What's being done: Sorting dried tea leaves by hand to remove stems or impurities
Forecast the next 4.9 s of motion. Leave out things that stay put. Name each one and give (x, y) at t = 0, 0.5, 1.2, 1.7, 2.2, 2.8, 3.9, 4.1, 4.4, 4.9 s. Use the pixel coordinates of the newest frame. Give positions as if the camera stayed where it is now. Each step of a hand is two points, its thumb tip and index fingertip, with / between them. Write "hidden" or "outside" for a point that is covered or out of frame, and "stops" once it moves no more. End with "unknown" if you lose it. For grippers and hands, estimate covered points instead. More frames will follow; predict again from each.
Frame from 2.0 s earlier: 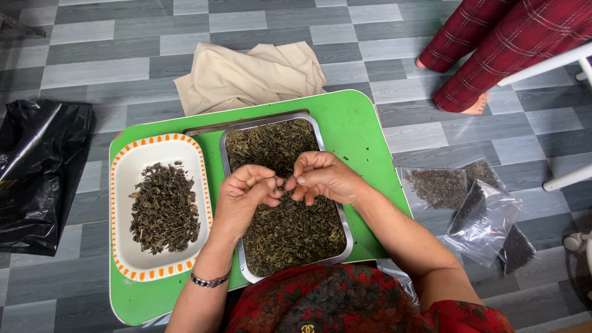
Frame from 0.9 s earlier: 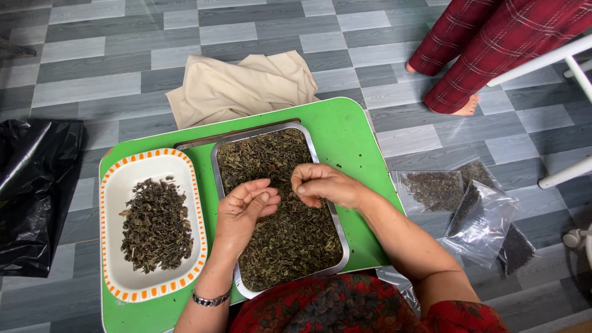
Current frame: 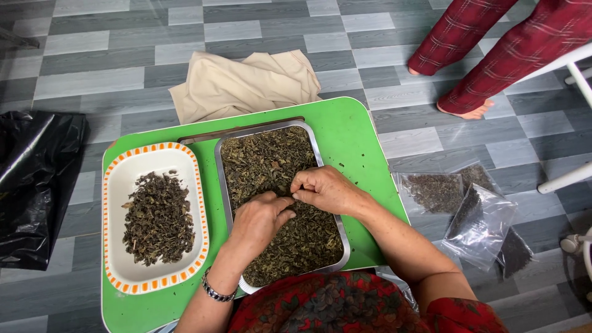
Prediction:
left hand: (289, 211)/(292, 203) (278, 200)/(282, 205) (278, 199)/(279, 202) (260, 198)/(258, 195) (261, 194)/(259, 188) (281, 204)/(283, 199) (277, 196)/(279, 195) (281, 199)/(281, 197) (274, 196)/(278, 193) (245, 194)/(252, 191)
right hand: (295, 195)/(293, 194) (300, 190)/(297, 187) (283, 197)/(281, 199) (302, 191)/(297, 191) (282, 212)/(278, 211) (298, 172)/(296, 172) (280, 189)/(282, 194) (282, 190)/(285, 201) (293, 177)/(293, 191) (303, 175)/(297, 178)

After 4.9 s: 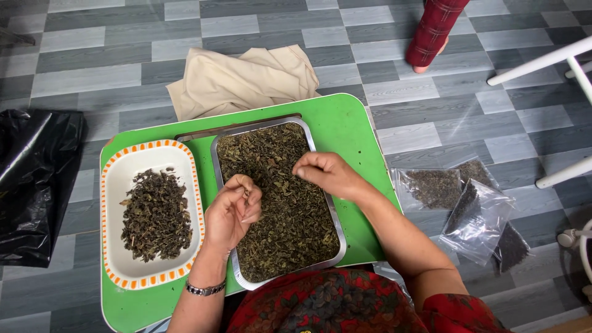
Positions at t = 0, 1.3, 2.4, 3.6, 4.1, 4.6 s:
small bunch of dried tea leaves and stems: (246, 194) (247, 202) hidden hidden (248, 181) (248, 191)
left hand: (242, 190)/(250, 186) (248, 191)/(254, 185) (279, 195)/(276, 191) (263, 169)/(269, 165) (237, 161)/(252, 154) (269, 178)/(274, 174)
right hand: (300, 170)/(294, 173) (294, 189)/(291, 190) (282, 191)/(281, 195) (257, 184)/(240, 184) (269, 174)/(263, 169) (281, 201)/(286, 191)

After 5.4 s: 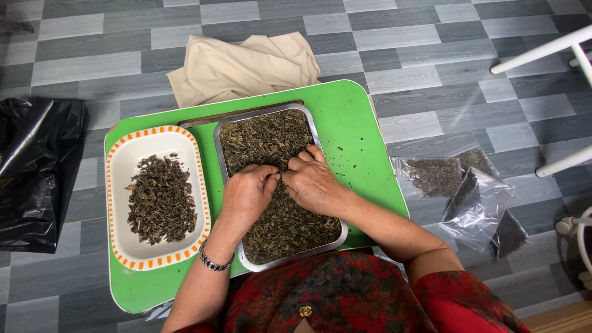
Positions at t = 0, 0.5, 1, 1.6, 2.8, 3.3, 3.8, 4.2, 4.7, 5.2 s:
small bunch of dried tea leaves and stems: hidden hidden hidden hidden (223, 172) (205, 172) (208, 172) (215, 173) hidden hidden
left hand: (275, 175)/(276, 171) (275, 176)/(277, 171) (274, 173)/(276, 168) (273, 174)/(275, 168) (252, 157)/(249, 149) (233, 155)/(230, 148) (237, 156)/(233, 150) (242, 163)/(242, 158) (253, 188)/(249, 180) (254, 186)/(252, 178)
right hand: (288, 189)/(290, 185) (288, 182)/(291, 181) (293, 161)/(287, 160) (300, 153)/(294, 153) (278, 177)/(276, 181) (253, 187)/(248, 179) (259, 181)/(259, 181) (269, 172)/(269, 176) (278, 175)/(279, 175) (283, 177)/(281, 175)

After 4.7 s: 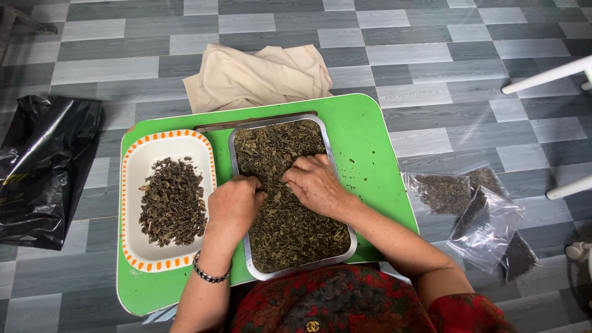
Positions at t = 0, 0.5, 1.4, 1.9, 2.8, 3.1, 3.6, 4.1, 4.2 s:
small bunch of dried tea leaves and stems: hidden hidden (257, 195) (239, 185) (261, 191) (268, 193) (258, 189) (249, 185) (246, 189)
left hand: (263, 195)/(259, 187) (263, 194)/(262, 186) (259, 174)/(267, 171) (259, 176)/(262, 172) (275, 191)/(275, 184) (293, 186)/(296, 182) (282, 174)/(289, 179) (242, 171)/(255, 169) (248, 172)/(258, 171)
right hand: (288, 183)/(289, 184) (292, 187)/(291, 184) (283, 182)/(284, 186) (286, 185)/(282, 181) (300, 164)/(295, 162) (302, 164)/(294, 159) (289, 182)/(285, 171) (304, 177)/(300, 182) (304, 179)/(304, 188)

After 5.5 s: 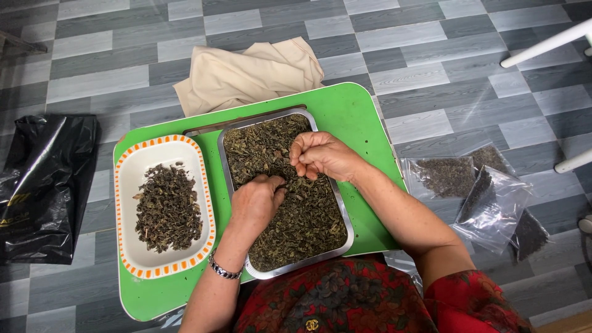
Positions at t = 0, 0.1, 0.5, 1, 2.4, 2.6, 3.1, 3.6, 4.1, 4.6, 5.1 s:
small bunch of dried tea leaves and stems: hidden hidden hidden hidden hidden (255, 185) (251, 194) hidden hidden hidden (237, 187)
left hand: (283, 193)/(283, 184) (283, 193)/(284, 187) (274, 190)/(275, 187) (274, 190)/(277, 181) (276, 179)/(277, 173) (275, 175)/(277, 173) (253, 177)/(265, 176) (277, 188)/(281, 183) (276, 188)/(279, 184) (282, 189)/(284, 186) (258, 169)/(258, 165)
right hand: (300, 158)/(292, 155) (300, 160)/(293, 158) (292, 171)/(285, 174) (292, 176)/(279, 177) (289, 166)/(282, 169) (287, 179)/(283, 182) (295, 183)/(289, 184) (292, 173)/(289, 179) (294, 161)/(292, 166) (296, 140)/(299, 155) (273, 204)/(273, 207)

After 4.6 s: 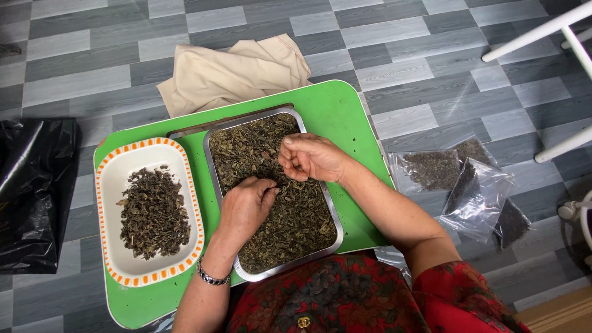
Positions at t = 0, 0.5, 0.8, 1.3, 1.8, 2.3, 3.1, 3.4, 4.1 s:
left hand: (272, 189)/(274, 186) (247, 170)/(246, 165) (252, 170)/(250, 166) (254, 172)/(252, 167) (256, 173)/(254, 168) (254, 172)/(252, 168) (264, 198)/(271, 193) (263, 197)/(268, 192) (266, 192)/(271, 192)
right hand: (285, 139)/(288, 154) (263, 205)/(263, 208) (266, 213)/(265, 206) (267, 210)/(267, 203) (269, 211)/(266, 204) (267, 196)/(265, 197) (286, 159)/(281, 156) (284, 168)/(276, 172) (282, 184)/(280, 187)

